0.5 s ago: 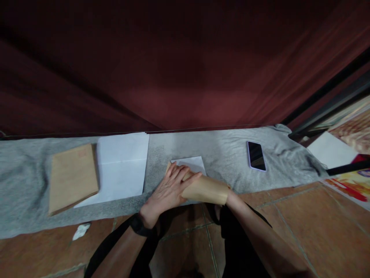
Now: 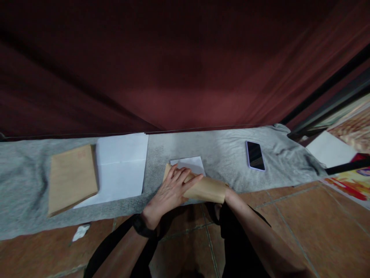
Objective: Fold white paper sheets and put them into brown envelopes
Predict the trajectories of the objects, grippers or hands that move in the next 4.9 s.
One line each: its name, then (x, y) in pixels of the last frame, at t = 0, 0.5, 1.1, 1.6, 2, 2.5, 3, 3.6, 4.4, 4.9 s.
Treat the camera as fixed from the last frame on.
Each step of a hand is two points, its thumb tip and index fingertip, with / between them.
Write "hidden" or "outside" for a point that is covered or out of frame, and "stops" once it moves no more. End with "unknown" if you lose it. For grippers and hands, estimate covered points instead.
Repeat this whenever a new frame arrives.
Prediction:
brown envelope: (195, 186) (175, 173) (159, 165) (157, 163) (158, 163) (161, 163) (162, 165) (172, 165) (175, 166) (177, 163)
folded white paper sheet: (190, 167) (190, 167) (190, 167) (187, 172) (194, 168) (208, 150) (207, 161) (213, 162) (216, 157) (222, 156)
left hand: (186, 193)/(201, 175) (174, 182)/(181, 161) (162, 176)/(155, 152) (160, 176)/(154, 152) (162, 176)/(153, 151) (164, 176)/(156, 152) (164, 175)/(159, 152) (175, 176)/(169, 152) (177, 176)/(172, 151) (179, 174)/(172, 149)

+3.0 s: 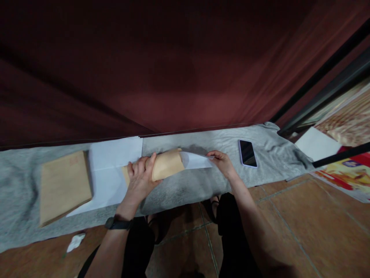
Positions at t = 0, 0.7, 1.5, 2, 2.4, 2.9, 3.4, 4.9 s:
brown envelope: (157, 168) (167, 167) (170, 167) (171, 164) (171, 165) (171, 165) (183, 141) (179, 161)
folded white paper sheet: (195, 160) (199, 161) (205, 157) (210, 155) (210, 157) (209, 159) hidden hidden
left hand: (159, 178)/(153, 154) (170, 178)/(164, 154) (173, 178)/(166, 153) (174, 175)/(166, 151) (174, 175)/(167, 152) (175, 175)/(168, 153) (171, 160)/(168, 155) (178, 177)/(173, 175)
right hand: (209, 158)/(207, 157) (196, 159)/(195, 165) (189, 164)/(190, 169) (192, 164)/(195, 151) (191, 164)/(192, 164) (191, 165)/(192, 165) (198, 160)/(200, 156) (185, 181)/(181, 170)

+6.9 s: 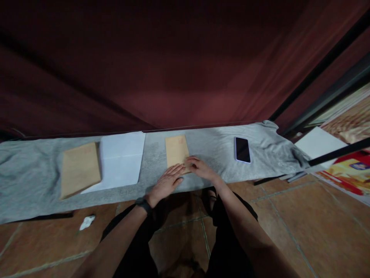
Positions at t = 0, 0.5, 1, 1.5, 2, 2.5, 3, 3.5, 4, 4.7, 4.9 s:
left hand: (182, 179)/(186, 169) (178, 176)/(179, 169) (174, 172)/(177, 169) (174, 172)/(175, 163) (187, 165)/(190, 155) (181, 155)/(183, 148) (186, 186)/(184, 170) (183, 188)/(179, 172) (179, 190)/(174, 174) (174, 181)/(173, 173) (172, 174)/(170, 165)
right hand: (189, 168)/(185, 164) (189, 173)/(184, 169) (185, 170)/(180, 165) (178, 187)/(179, 171) (184, 184)/(185, 171) (184, 184)/(184, 170) (187, 182)/(184, 169) (185, 184)/(184, 171) (186, 183)/(187, 169) (181, 183)/(180, 172) (181, 180)/(180, 172)

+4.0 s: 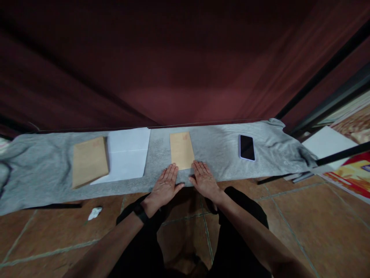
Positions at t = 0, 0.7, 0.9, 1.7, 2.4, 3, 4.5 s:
brown envelope: (182, 151) (182, 151) (182, 151) (185, 139) (180, 151) stops
left hand: (182, 184)/(178, 169) (177, 176)/(177, 168) (176, 169)/(174, 160) (183, 161)/(181, 155) (181, 166)/(176, 162) (175, 160)/(175, 156) (190, 174)/(193, 162)
right hand: (189, 178)/(191, 165) (185, 178)/(184, 167) (185, 175)/(183, 167) (193, 159)/(190, 159) (191, 166)/(187, 170) (189, 179)/(183, 170) (192, 171)/(187, 172)

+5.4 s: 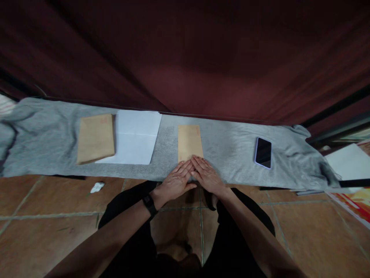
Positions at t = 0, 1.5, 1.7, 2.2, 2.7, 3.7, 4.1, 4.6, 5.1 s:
left hand: (196, 185)/(196, 166) (183, 166)/(186, 161) (181, 166)/(188, 162) (181, 165)/(190, 162) (179, 164)/(186, 162) (187, 170)/(191, 163) (186, 172)/(192, 163) (174, 151)/(180, 149) (195, 136)/(197, 129)
right hand: (192, 174)/(190, 160) (192, 163)/(194, 152) (190, 160)/(193, 149) (190, 151)/(192, 142) (194, 138)/(198, 131) (185, 133)/(183, 126) (182, 145)/(178, 139) (182, 174)/(179, 162) (186, 170)/(183, 170)

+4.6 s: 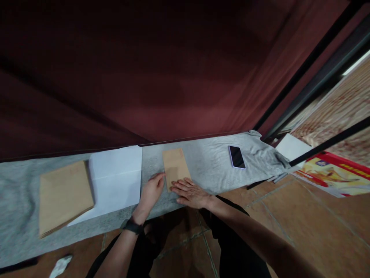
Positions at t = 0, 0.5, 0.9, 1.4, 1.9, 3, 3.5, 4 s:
brown envelope: (177, 169) (177, 170) (177, 169) (177, 168) (177, 168) (177, 161) (179, 164) (178, 165)
left hand: (163, 180)/(169, 177) (179, 159)/(180, 153) (183, 170)/(186, 162) (184, 190)/(185, 178) (181, 190)/(185, 179) (179, 175)/(173, 175) (177, 181)/(175, 178) (175, 182)/(172, 177)
right hand: (177, 201)/(170, 190) (180, 195)/(176, 197) (181, 186)/(178, 192) (195, 174)/(189, 174) (191, 172)/(188, 175) (185, 176)/(186, 175) unknown

